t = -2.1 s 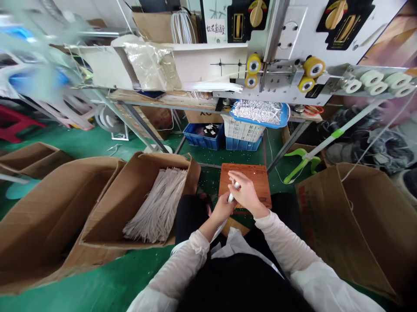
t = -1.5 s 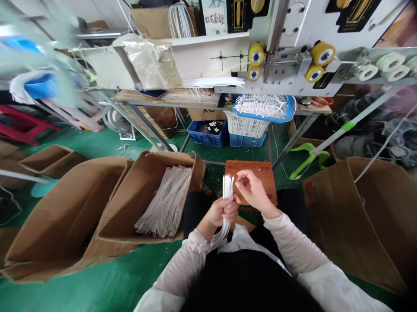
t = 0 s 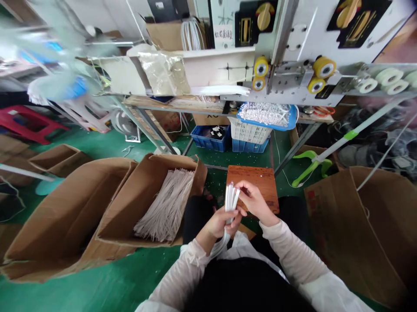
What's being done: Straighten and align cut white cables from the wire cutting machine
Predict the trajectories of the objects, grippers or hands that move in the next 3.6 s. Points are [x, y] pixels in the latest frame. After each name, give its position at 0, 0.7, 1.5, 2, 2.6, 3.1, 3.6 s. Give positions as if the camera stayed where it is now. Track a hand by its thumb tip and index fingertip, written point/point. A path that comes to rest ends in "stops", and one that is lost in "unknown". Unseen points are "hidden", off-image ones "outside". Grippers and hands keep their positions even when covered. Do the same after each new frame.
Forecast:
bundle of white cables: [230, 208] [209, 210] [200, 213] [199, 212] [224, 212] [220, 212] [216, 211]
small batch of cut white cables: [220, 90] [218, 90] [238, 97] [237, 148] [235, 212] hidden hidden
left hand: [238, 214]/[243, 216] [215, 206]/[224, 207] [205, 207]/[214, 209] [204, 199]/[213, 201] [228, 194]/[238, 195] [225, 202]/[230, 196] [220, 201]/[227, 195]
right hand: [234, 191]/[235, 194] [234, 86]/[234, 95] [247, 85]/[233, 83] unknown

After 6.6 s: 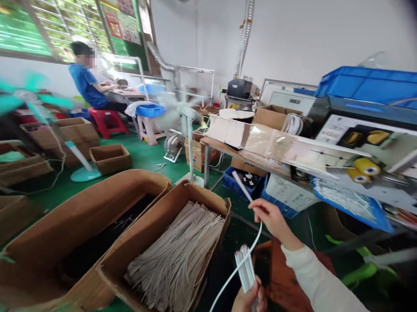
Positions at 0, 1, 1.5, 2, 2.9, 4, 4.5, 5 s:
bundle of white cables: [246, 273] [330, 310] outside [313, 303] [326, 308] [386, 272] outside [390, 200]
left hand: [253, 280]/[257, 282] [349, 307]/[335, 301] outside/[333, 299] [331, 306]/[320, 299] [334, 293]/[329, 297] outside outside outside
right hand: [253, 208]/[249, 210] outside outside [329, 172]/[322, 173] [330, 276]/[326, 288] [414, 297]/[368, 251] [407, 258]/[375, 219] [314, 256]/[307, 246]

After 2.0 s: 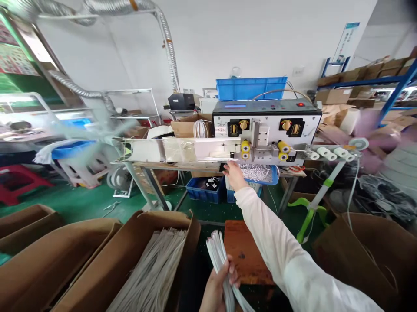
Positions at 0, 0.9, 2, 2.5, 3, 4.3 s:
bundle of white cables: [222, 264] [220, 263] [233, 218] [241, 171] [247, 167] [198, 219]
left hand: [229, 259]/[232, 258] [226, 249]/[230, 254] [245, 206]/[243, 204] [247, 150]/[248, 151] [250, 139]/[254, 137] [203, 201]/[200, 203]
right hand: [228, 159]/[228, 161] [220, 238]/[221, 248] [248, 225]/[238, 208] [228, 205]/[228, 186] [235, 227]/[235, 222] [256, 233]/[254, 225]

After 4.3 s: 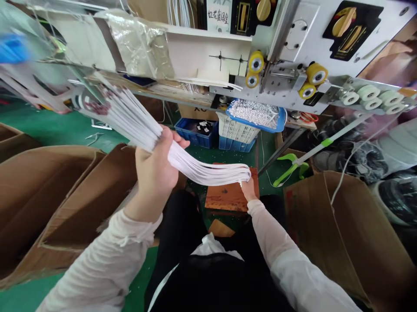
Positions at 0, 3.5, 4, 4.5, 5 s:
bundle of white cables: [176, 156] hidden [251, 86] [251, 99] [204, 112]

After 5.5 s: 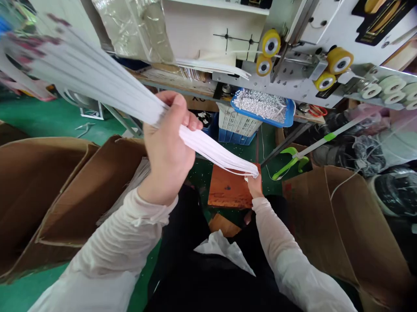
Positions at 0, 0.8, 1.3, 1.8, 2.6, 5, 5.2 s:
bundle of white cables: [163, 121] [165, 150] [147, 248] [238, 218] [223, 221] [234, 201] [230, 206]
left hand: [189, 94]/[180, 106] [172, 122]/[163, 131] [18, 243]/[30, 253] unknown
right hand: [246, 174]/[245, 170] [245, 172]/[246, 175] [248, 204]/[252, 208] [241, 210]/[245, 217] [221, 207]/[218, 208] [229, 215]/[226, 214] [242, 201]/[240, 202]

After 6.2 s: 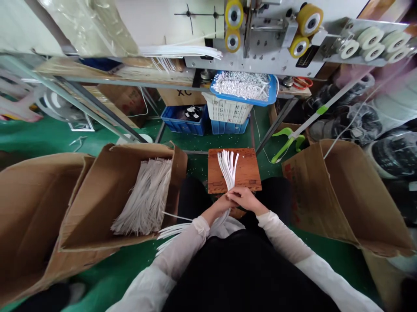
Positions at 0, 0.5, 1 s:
left hand: [243, 201]/[239, 201] [227, 190]/[229, 192] [228, 193]/[230, 194]
right hand: [229, 195]/[227, 198] [227, 194]/[229, 196] [231, 191]/[234, 193]

